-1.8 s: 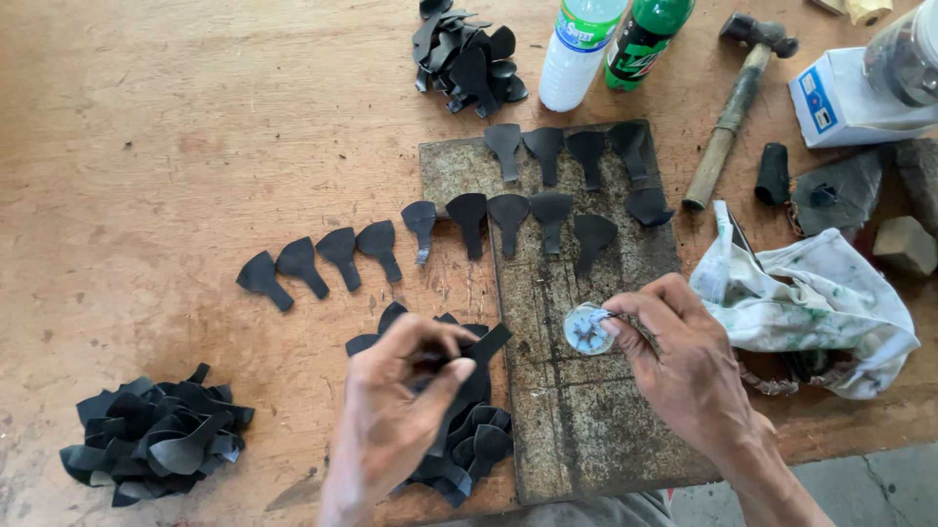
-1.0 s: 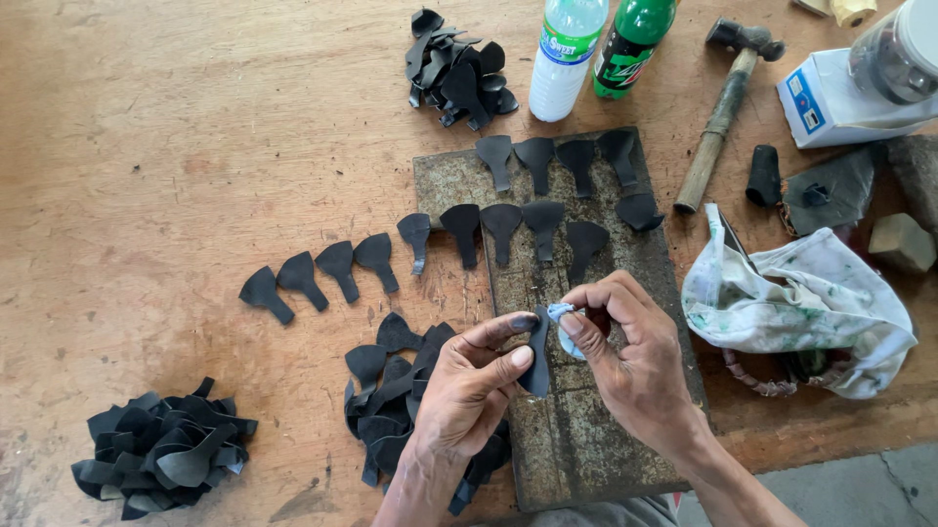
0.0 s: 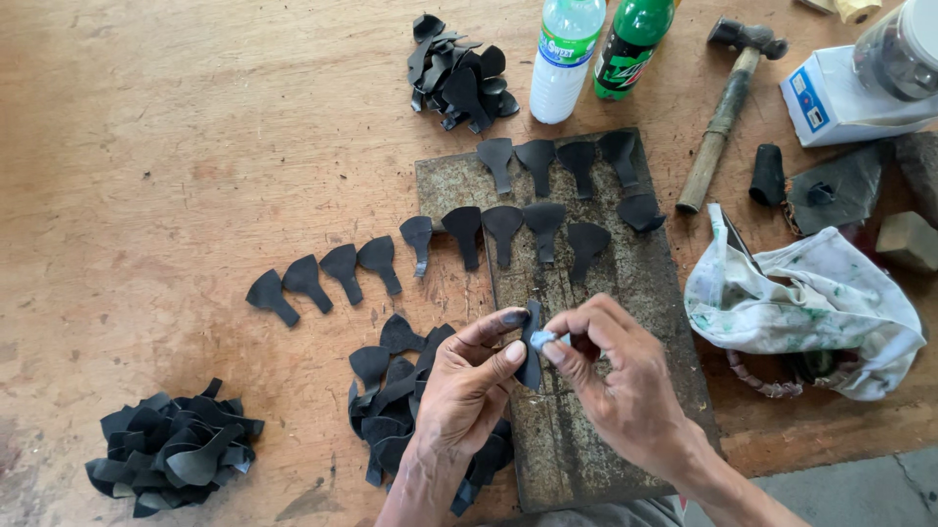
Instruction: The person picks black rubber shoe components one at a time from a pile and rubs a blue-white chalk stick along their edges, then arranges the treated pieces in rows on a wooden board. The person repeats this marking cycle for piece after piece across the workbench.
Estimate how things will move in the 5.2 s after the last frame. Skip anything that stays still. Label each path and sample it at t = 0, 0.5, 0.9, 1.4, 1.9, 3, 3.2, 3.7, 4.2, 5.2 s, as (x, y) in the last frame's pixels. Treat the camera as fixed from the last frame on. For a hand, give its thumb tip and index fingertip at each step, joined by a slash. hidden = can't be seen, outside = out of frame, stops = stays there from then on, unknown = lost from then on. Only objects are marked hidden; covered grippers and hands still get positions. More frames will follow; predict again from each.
small blue-white applicator wad: (542, 340) (531, 375) (533, 363) (530, 377) (545, 362) (543, 325) (546, 336) (551, 342) (560, 328) (538, 351)
black fan-shaped rubber piece: (529, 348) (521, 336) (518, 336) (513, 332) (505, 328) (516, 350) (514, 346) (508, 334) (518, 349) (507, 337)
left hand: (518, 346)/(521, 314) (510, 340)/(514, 312) (507, 337)/(505, 308) (500, 334)/(494, 304) (493, 330)/(482, 291) (510, 349)/(514, 333) (506, 345)/(510, 329) (502, 339)/(502, 321) (509, 348)/(511, 329) (500, 341)/(500, 321)
right hand: (547, 351)/(549, 342) (540, 379)/(542, 374) (539, 374)/(541, 363) (539, 387)/(541, 374) (550, 374)/(549, 366) (546, 335)/(551, 327) (551, 347)/(554, 339) (550, 363)/(556, 348) (569, 340)/(573, 328) (543, 367)/(547, 357)

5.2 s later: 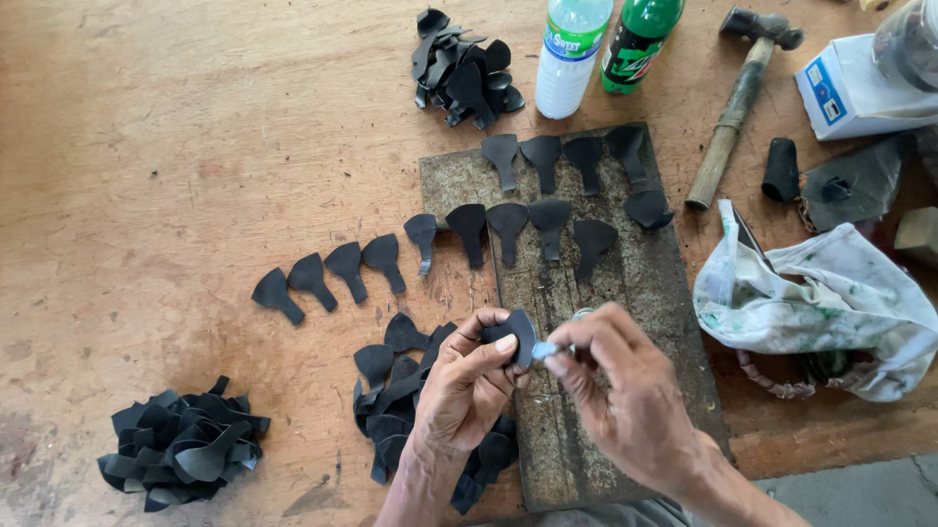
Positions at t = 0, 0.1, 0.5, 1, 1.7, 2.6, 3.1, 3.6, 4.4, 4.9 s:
small blue-white applicator wad: (544, 350) (542, 340) (539, 351) (558, 316) (542, 319) (532, 320) (525, 355) (536, 350) (554, 375) (580, 362)
black fan-shaped rubber piece: (513, 335) (514, 334) (511, 329) (520, 339) (520, 337) (513, 328) (510, 322) (512, 321) (517, 333) (460, 172)
left hand: (506, 339)/(506, 319) (505, 338)/(507, 317) (502, 333)/(498, 314) (513, 338)/(512, 319) (513, 334)/(518, 317) (506, 329)/(511, 311) (503, 325)/(504, 304) (506, 327)/(506, 306) (514, 335)/(498, 307) (462, 174)/(455, 146)
right hand: (549, 366)/(553, 356) (549, 359)/(555, 348) (548, 362)/(552, 348) (561, 326)/(563, 314) (547, 330)/(552, 323) (539, 336)/(544, 320) (531, 361)/(538, 352) (541, 365)/(545, 356) (560, 386)/(564, 376) (587, 368)/(588, 357)

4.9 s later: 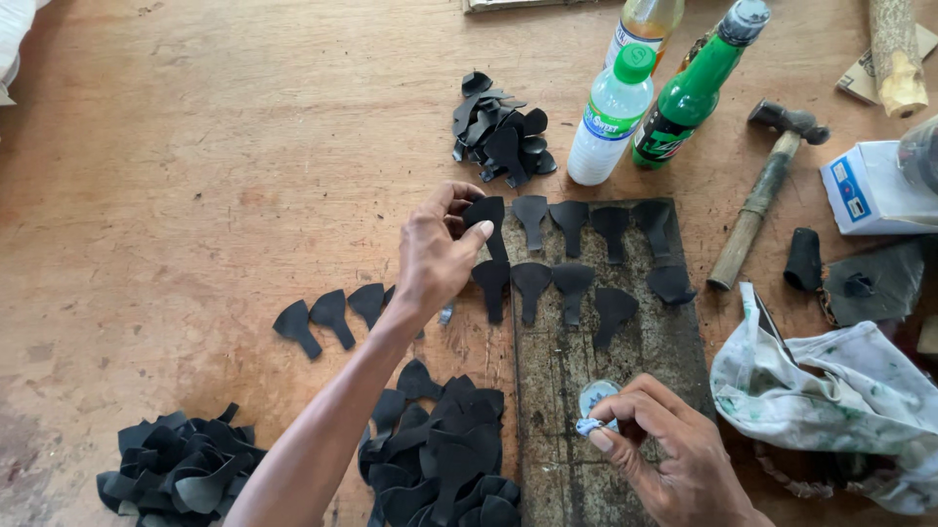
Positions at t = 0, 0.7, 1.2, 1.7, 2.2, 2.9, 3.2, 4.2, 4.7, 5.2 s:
small blue-white applicator wad: (589, 426) (604, 405) (605, 403) (608, 401) (609, 395) (587, 384) (570, 372) (575, 371) (563, 391) (551, 407)
left hand: (489, 225)/(485, 198) (520, 305)/(519, 302) (474, 424)/(478, 408) (473, 452)/(467, 435) (449, 467)/(479, 440) (521, 401)/(525, 370) (531, 406)/(538, 368) (534, 405)/(544, 371) (525, 409)/(534, 368) (524, 418)/(530, 380)
right hand: (596, 434)/(597, 422) (615, 416)/(617, 397) (612, 413)/(616, 395) (617, 411)/(617, 394) (621, 413)/(620, 394) (591, 395)/(591, 390) (574, 381)/(575, 375) (576, 387)/(580, 377) (566, 407)/(569, 397) (556, 422)/(559, 411)

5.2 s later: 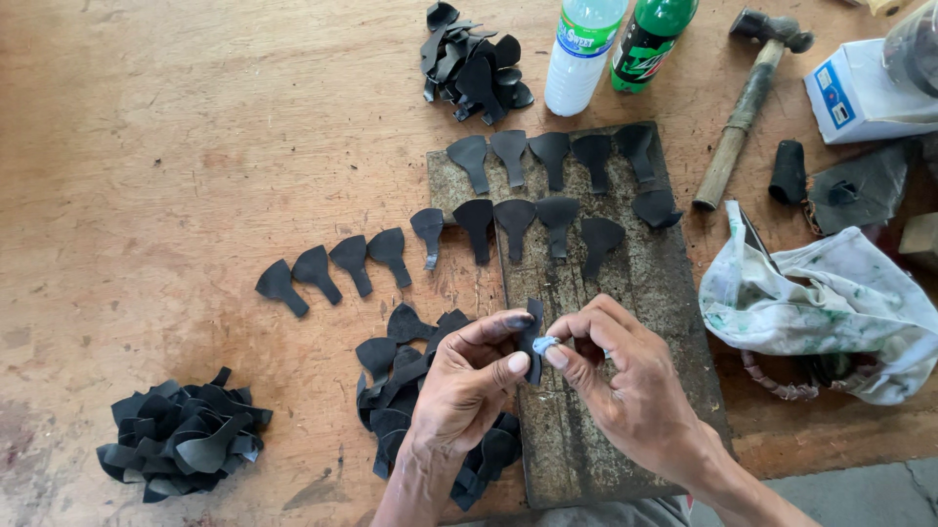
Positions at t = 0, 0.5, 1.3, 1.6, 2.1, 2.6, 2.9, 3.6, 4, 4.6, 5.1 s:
small blue-white applicator wad: (544, 344) (540, 361) (540, 339) (541, 358) (567, 334) (552, 332) (549, 347) (535, 337) (538, 323) (529, 364) (528, 364)
black fan-shaped rubber piece: (531, 344) (522, 338) (518, 333) (515, 329) (514, 326) (517, 350) (513, 348) (508, 336) (512, 328) stops
left hand: (518, 358)/(522, 322) (515, 356)/(518, 312) (511, 352)/(509, 310) (509, 348)/(505, 306) (511, 334)/(514, 300) (516, 348)/(509, 326) (513, 348)/(507, 327) (507, 335)/(501, 307) (508, 332)/(501, 305) (504, 322)/(495, 307) (503, 322)/(494, 307)
right hand: (549, 357)/(552, 348) (545, 373)/(547, 364) (549, 355)/(553, 342) (546, 374)/(551, 362) (571, 344)/(571, 338) (558, 340)/(560, 336) (554, 352)/(558, 346) (541, 353)/(547, 345) (545, 333)/(549, 325) (534, 375)/(542, 360) (531, 370)/(535, 358)

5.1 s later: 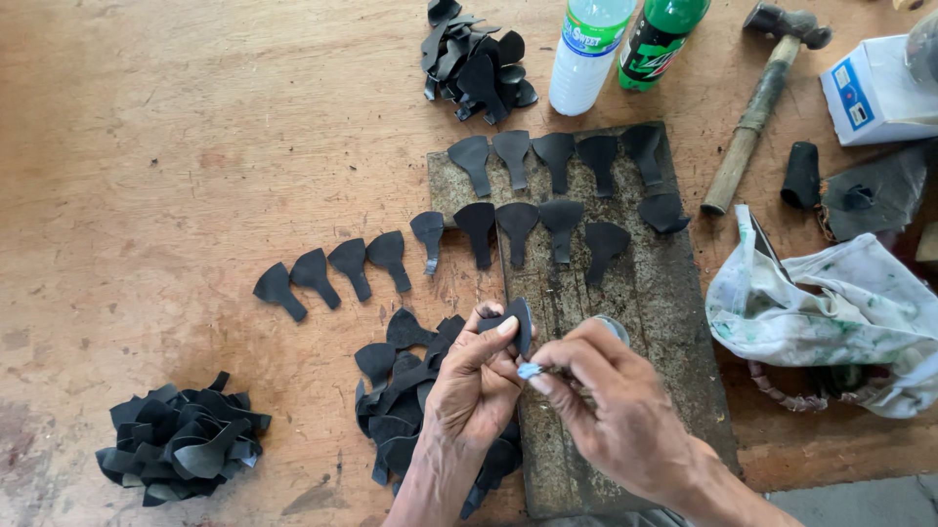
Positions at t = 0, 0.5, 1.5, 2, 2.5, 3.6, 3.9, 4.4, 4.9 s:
small blue-white applicator wad: (529, 370) (548, 349) (563, 318) (552, 322) (562, 319) (559, 325) stops
black fan-shaped rubber piece: (511, 325) (520, 337) (533, 347) (530, 342) (530, 338) (532, 329) stops
left hand: (505, 326)/(495, 310) (517, 337)/(503, 315) (524, 336)/(522, 322) (522, 336)/(521, 320) (522, 335)/(520, 315) (522, 349)/(522, 302) stops
right hand: (533, 376)/(537, 364) (552, 358)/(554, 344) (566, 332)/(572, 322) (557, 332)/(563, 322) (566, 336)/(572, 322) (559, 342)/(563, 333) stops

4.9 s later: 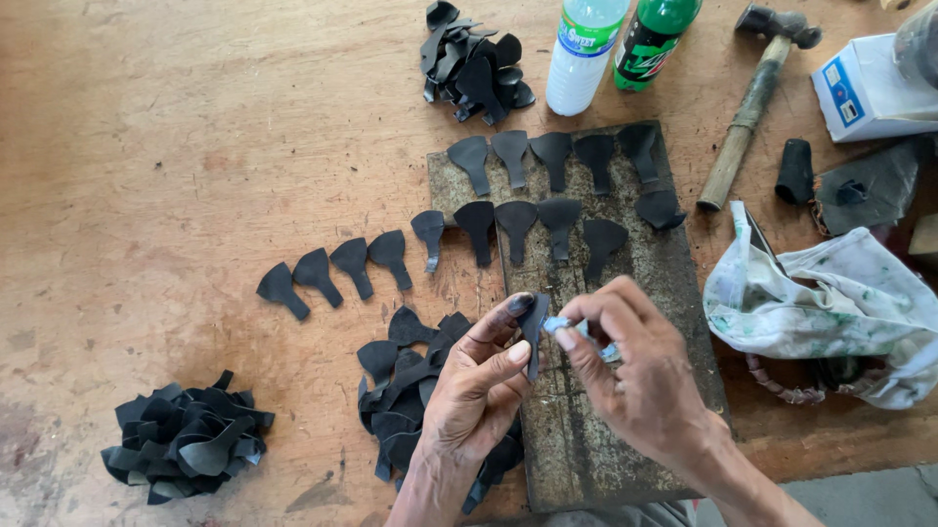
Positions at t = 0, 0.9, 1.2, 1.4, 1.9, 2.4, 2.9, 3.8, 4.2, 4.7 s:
small blue-white applicator wad: (557, 325) (546, 353) (569, 384) (569, 378) (585, 360) (616, 336) (596, 339) (598, 339) (580, 318) (568, 319)
black fan-shaped rubber piece: (535, 328) (529, 329) (506, 308) (444, 224) (437, 171) (428, 167) stops
black fan-shaped rubber piece: hidden hidden hidden hidden hidden hidden hidden (502, 341) (547, 353) (549, 358)
left hand: (523, 346)/(523, 299) (520, 351)/(518, 299) (510, 340)/(502, 296) (449, 248)/(445, 212) (444, 187)/(434, 152) (468, 330)/(489, 295) (488, 401)/(499, 364) (504, 358)/(489, 336) (536, 363)/(539, 326) (537, 365)/(541, 322)
right hand: (557, 335)/(563, 325) (555, 374)/(558, 363) (575, 394)/(577, 382) (578, 390)/(579, 374) (591, 371)/(592, 353) (633, 352)/(629, 325) (613, 348)/(599, 334) (609, 352)/(604, 327) (585, 330)/(585, 322) (572, 334)/(574, 325)

